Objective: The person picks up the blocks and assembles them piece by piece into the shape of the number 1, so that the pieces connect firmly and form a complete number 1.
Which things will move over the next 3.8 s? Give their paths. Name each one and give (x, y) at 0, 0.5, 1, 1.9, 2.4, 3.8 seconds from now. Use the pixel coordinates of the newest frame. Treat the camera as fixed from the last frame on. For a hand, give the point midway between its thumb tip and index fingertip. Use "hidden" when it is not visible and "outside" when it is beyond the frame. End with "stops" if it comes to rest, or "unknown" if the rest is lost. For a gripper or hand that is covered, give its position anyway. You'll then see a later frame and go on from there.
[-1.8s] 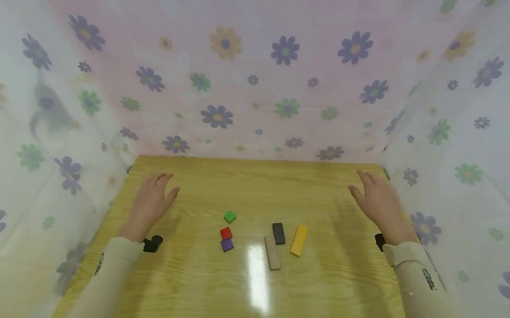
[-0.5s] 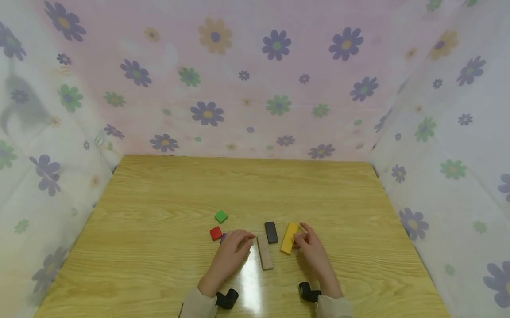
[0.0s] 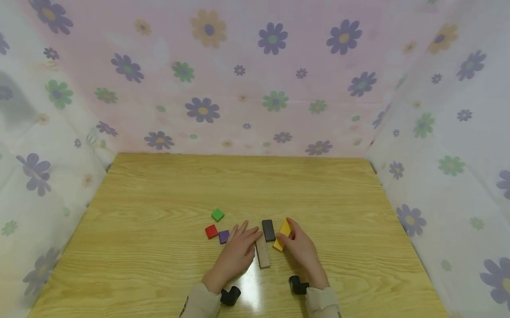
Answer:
plain wooden long block: (262, 251) (262, 251) (263, 254) (264, 268) (264, 267) (253, 258)
yellow long block: (283, 235) (275, 232) (276, 236) (275, 245) (277, 245) (277, 253)
purple square block: (224, 237) (220, 233) (212, 230) (209, 226) stops
red square block: (211, 231) (209, 232) (202, 236) (200, 240) stops
left hand: (263, 241) (264, 243) (265, 246) (256, 265) (258, 267) (249, 259)
right hand: (287, 227) (275, 227) (277, 229) (276, 234) (279, 234) (285, 211)

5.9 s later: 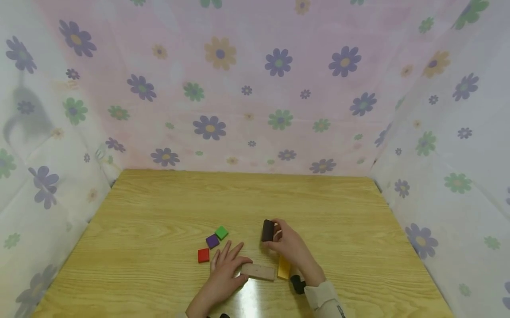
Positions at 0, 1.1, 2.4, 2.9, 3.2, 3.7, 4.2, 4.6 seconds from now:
black rectangular block: (268, 231) (259, 247) (254, 249) stops
right hand: (272, 233) (262, 249) (258, 247) stops

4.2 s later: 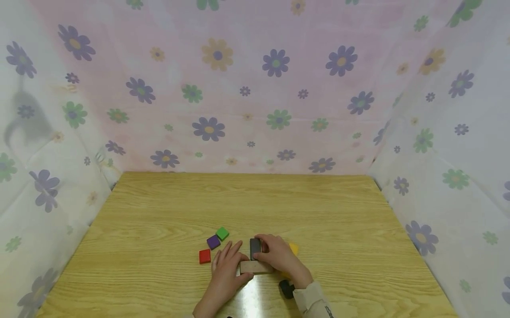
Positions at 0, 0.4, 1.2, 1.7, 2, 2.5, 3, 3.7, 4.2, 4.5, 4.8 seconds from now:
yellow long block: (293, 250) (293, 250) (293, 250) (293, 250) (293, 250) (293, 250) (289, 262) (290, 260) (288, 258) stops
right hand: (259, 246) (259, 244) (268, 236) (273, 236) (279, 240) (291, 248) (293, 252) (297, 252) (295, 252) (291, 253) (290, 254)

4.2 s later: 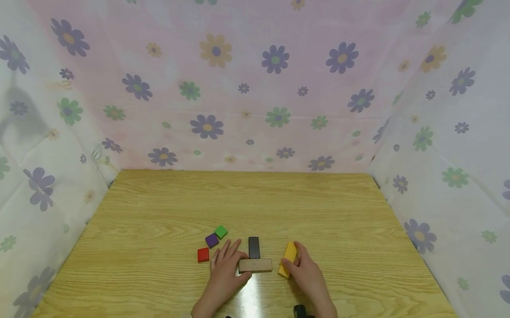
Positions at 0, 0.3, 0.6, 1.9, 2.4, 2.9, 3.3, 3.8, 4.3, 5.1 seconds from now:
yellow long block: (288, 260) (287, 258) (287, 256) (282, 244) (274, 235) (266, 224) (263, 219) (257, 219) stops
right hand: (294, 251) (290, 252) (289, 252) (287, 241) (279, 230) (273, 219) (267, 213) (259, 215) stops

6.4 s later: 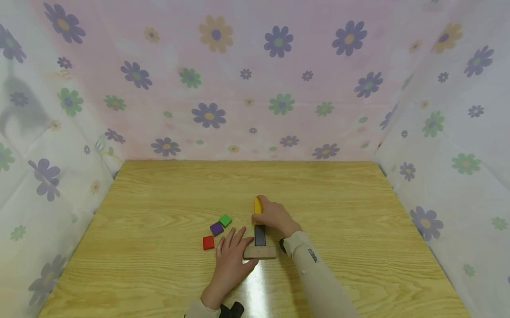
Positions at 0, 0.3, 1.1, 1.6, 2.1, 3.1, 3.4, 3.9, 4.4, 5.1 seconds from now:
right hand: (260, 206) (260, 207) (260, 207) (259, 207) (258, 208) (256, 208) (258, 207) (268, 206) (276, 214) (281, 223)

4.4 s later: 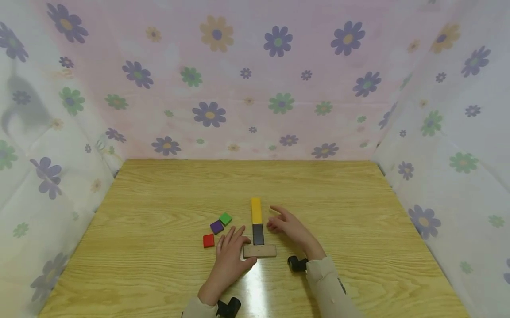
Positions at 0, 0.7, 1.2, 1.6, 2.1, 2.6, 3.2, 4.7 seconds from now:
right hand: (275, 213) (280, 221) (280, 227) (276, 233) (272, 239) (270, 244) (270, 250) (271, 252)

